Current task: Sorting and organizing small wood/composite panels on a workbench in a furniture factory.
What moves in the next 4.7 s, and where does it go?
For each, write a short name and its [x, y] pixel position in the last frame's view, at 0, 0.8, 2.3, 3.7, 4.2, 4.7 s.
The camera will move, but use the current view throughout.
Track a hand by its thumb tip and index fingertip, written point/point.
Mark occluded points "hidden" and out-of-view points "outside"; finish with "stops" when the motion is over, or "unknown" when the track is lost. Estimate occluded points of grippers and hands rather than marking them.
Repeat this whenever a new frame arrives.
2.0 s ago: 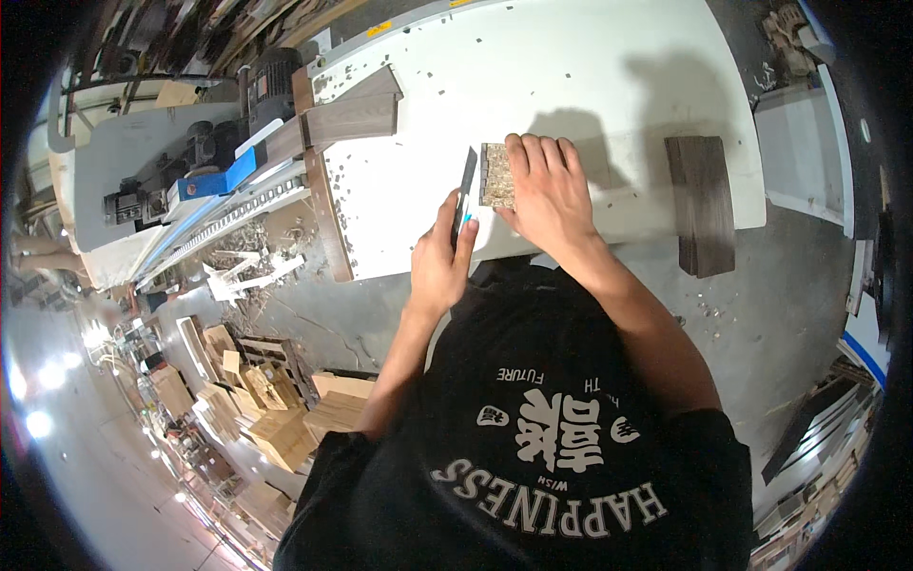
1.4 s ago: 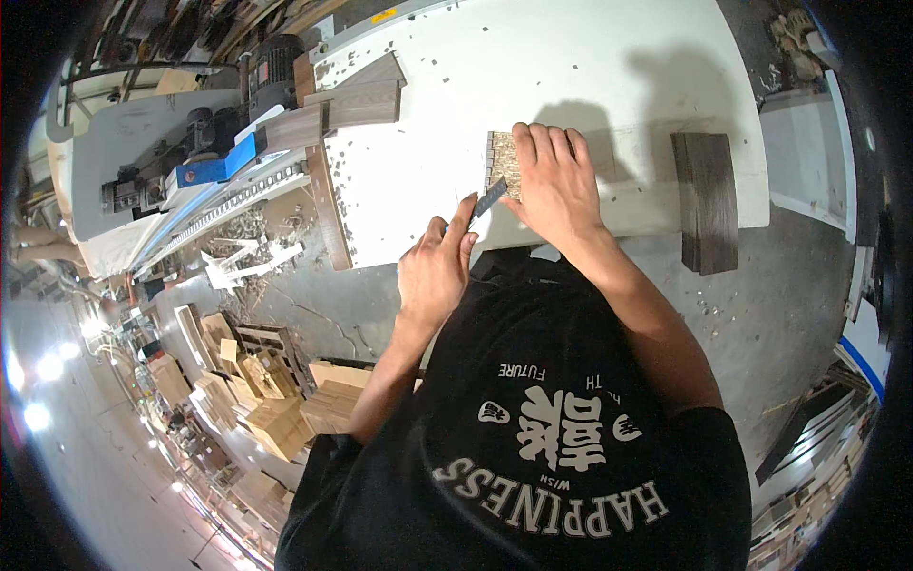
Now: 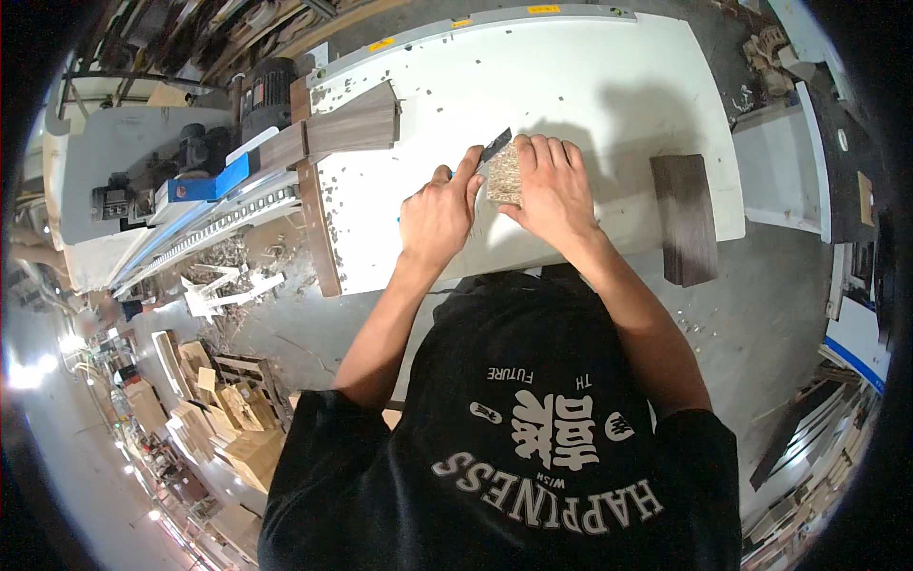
blue utility knife: [481, 157] [473, 170] [449, 213] [449, 213] [445, 186] [419, 226]
stack of grey wood-grain panels: [506, 174] [508, 184] [714, 224] [699, 217] [712, 215] [712, 215]
left hand: [477, 179]/[471, 149] [484, 212]/[471, 167] [686, 243]/[660, 230] [653, 182]/[644, 191] [480, 196]/[457, 179] [390, 225]/[364, 207]
right hand: [507, 203]/[520, 140] [515, 214]/[527, 149] [679, 301]/[669, 295] [705, 273]/[684, 254] [668, 300]/[663, 298] [534, 289]/[528, 286]

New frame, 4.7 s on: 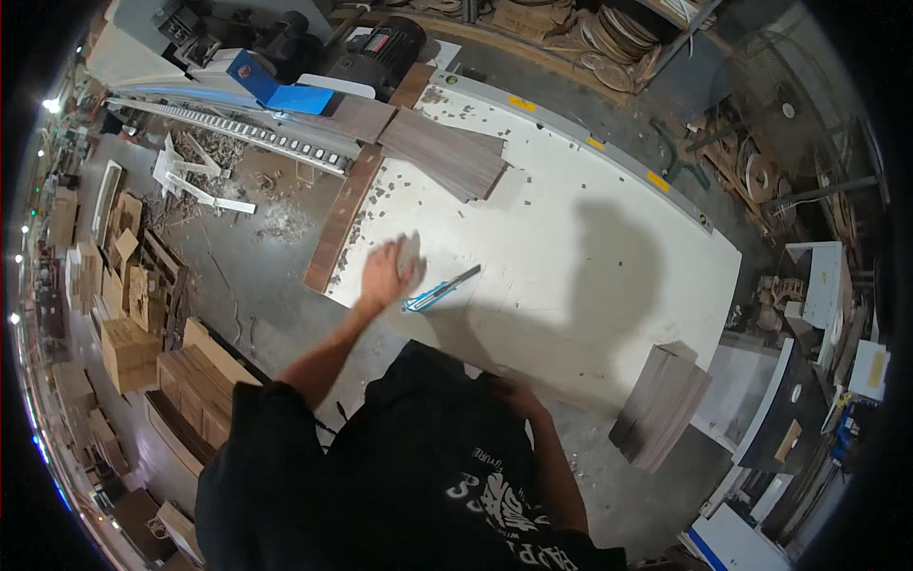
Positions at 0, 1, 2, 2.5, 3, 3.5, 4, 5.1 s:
stack of grey wood-grain panels: [444, 154] [451, 158] [527, 241] [549, 283] [541, 270] stops
left hand: [409, 263]/[399, 232] [424, 171]/[448, 127] [498, 253]/[519, 224] [513, 283]/[540, 248] [494, 258]/[506, 207] [478, 257]/[504, 213] [352, 145]/[375, 99] [482, 236]/[478, 195]
right hand: [493, 392]/[488, 386] [517, 445]/[515, 441] [522, 401]/[527, 396] [546, 332]/[603, 329] [542, 307]/[586, 295] [530, 298]/[566, 265] [534, 292]/[555, 268] [549, 305]/[599, 285]

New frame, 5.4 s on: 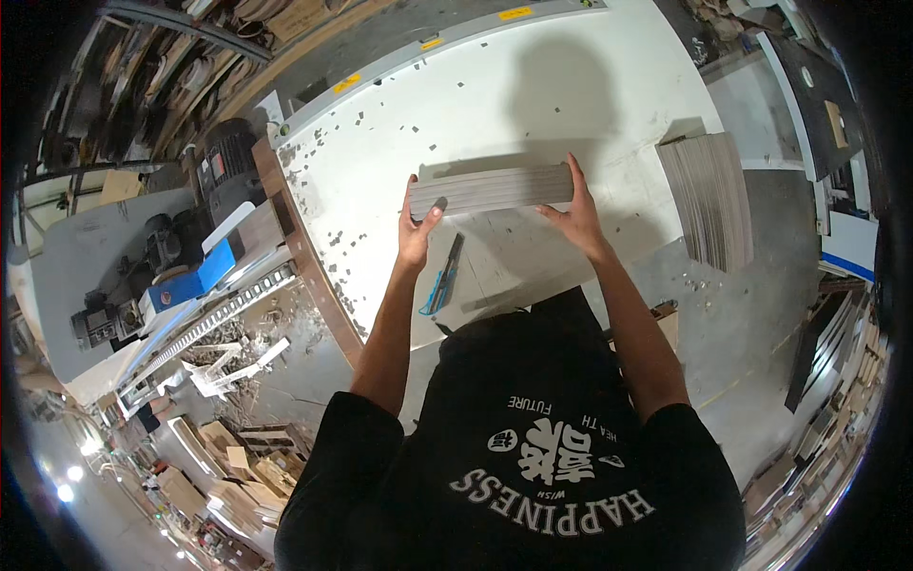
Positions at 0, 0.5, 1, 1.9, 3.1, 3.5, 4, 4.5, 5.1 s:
stack of grey wood-grain panels: [491, 190] [495, 188] [486, 189] [507, 184] [490, 187] [495, 183] [491, 189] [505, 327] [533, 324]
grey wood-grain panel: [260, 230] [260, 230] [272, 214] hidden hidden hidden hidden hidden hidden
left hand: [441, 207]/[413, 178] [423, 204]/[412, 177] [293, 241]/[267, 180] [502, 174]/[498, 168] [411, 198]/[411, 173] [495, 216]/[474, 143] [486, 224]/[470, 172] [541, 315]/[483, 320] [556, 306]/[508, 323]
right hand: [537, 207]/[570, 153] [545, 207]/[574, 165] [529, 207]/[529, 160] [517, 209]/[530, 152] [536, 207]/[559, 162] [536, 206]/[560, 163] [548, 203]/[546, 145] [546, 291]/[490, 316] [558, 313]/[511, 348]

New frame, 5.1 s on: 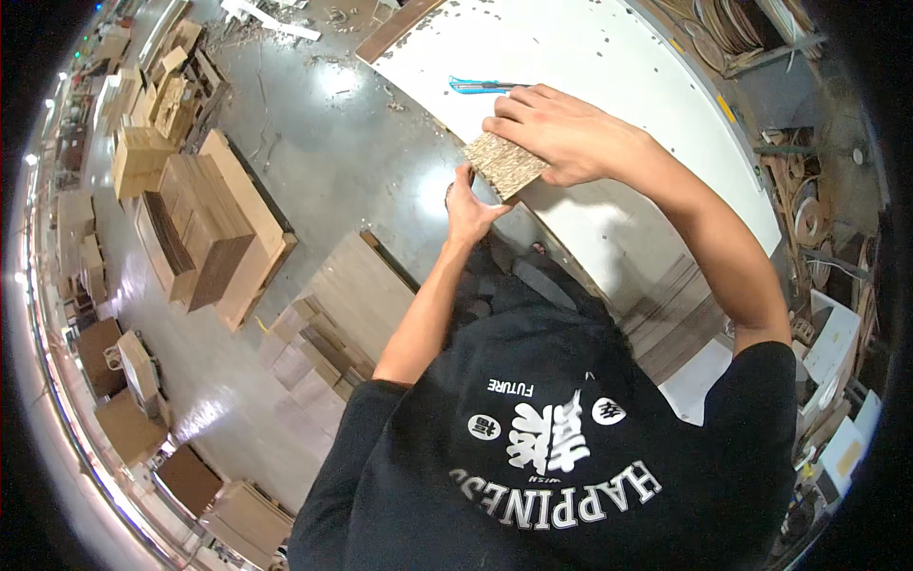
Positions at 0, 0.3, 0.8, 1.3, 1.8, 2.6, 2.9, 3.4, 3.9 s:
blue utility knife: [485, 86] [485, 86] [485, 86] [494, 99] [441, 184] [456, 160] [439, 138] [479, 200] [503, 216]
stack of grey wood-grain panels: [505, 166] [508, 167] [510, 190] [511, 179] [502, 174] [496, 178] [498, 170] stops
left hand: [519, 198]/[478, 161] [519, 198]/[480, 161] [490, 204]/[476, 161] [486, 115]/[481, 106] [419, 170]/[431, 161] [449, 150]/[442, 157] [459, 144]/[443, 156] [485, 231]/[460, 203] [506, 252]/[483, 216]
right hand: [546, 164]/[495, 125] [522, 173]/[488, 116] [518, 187]/[494, 127] [527, 182]/[500, 142] [518, 188]/[489, 134] [513, 179]/[486, 142] [508, 174]/[482, 139] [515, 184]/[487, 132] [516, 182]/[486, 129]

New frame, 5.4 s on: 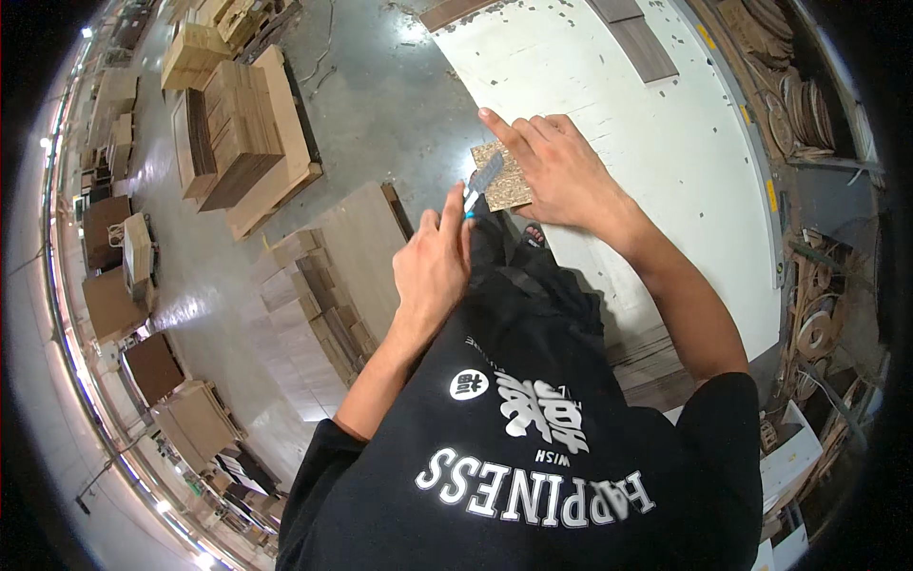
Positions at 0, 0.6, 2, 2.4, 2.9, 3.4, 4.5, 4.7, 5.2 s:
blue utility knife: [475, 190] [472, 142] [425, 140] [377, 195] [383, 228] hidden [511, 74] stops
stack of grey wood-grain panels: [504, 177] [501, 160] [502, 168] [504, 166] [507, 169] [505, 182] [520, 187] [532, 171] [582, 171]
left hand: [466, 224]/[457, 185] [462, 176]/[452, 144] [425, 155]/[419, 145] [440, 160]/[468, 121] [450, 205]/[485, 165] [435, 221]/[444, 186] [492, 183]/[509, 118] [513, 201]/[536, 122] [586, 160]/[602, 135]
right hand: [509, 201]/[486, 108] [506, 190]/[486, 90] [511, 191]/[501, 108] [510, 187]/[504, 128] [514, 193]/[507, 130] [514, 202]/[508, 137] [542, 233]/[536, 159] [529, 195]/[557, 130] [567, 209]/[604, 216]

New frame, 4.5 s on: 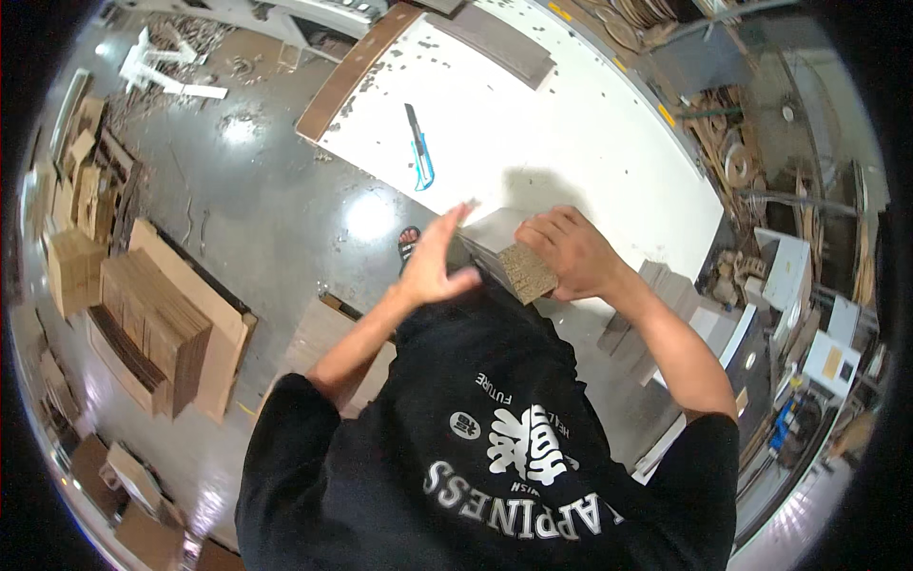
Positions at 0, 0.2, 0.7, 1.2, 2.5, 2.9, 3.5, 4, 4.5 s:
stack of grey wood-grain panels: [515, 260] [510, 237] [544, 211] [535, 259] [575, 238] [569, 236] [551, 229] [549, 236] [563, 231]
left hand: [475, 264]/[455, 197] [494, 263]/[481, 187] [550, 205]/[533, 163] [549, 212]/[533, 239] [562, 189]/[565, 199] [545, 207]/[552, 194] [539, 241]/[543, 229] [539, 241]/[545, 230] [537, 242]/[547, 215]
right hand: [548, 282]/[521, 233] [525, 262]/[526, 199] [564, 256]/[570, 230] [592, 260]/[559, 254] [607, 248]/[600, 232] [565, 256]/[603, 232] [540, 250]/[564, 227] [544, 251]/[563, 234] [549, 248]/[571, 229]

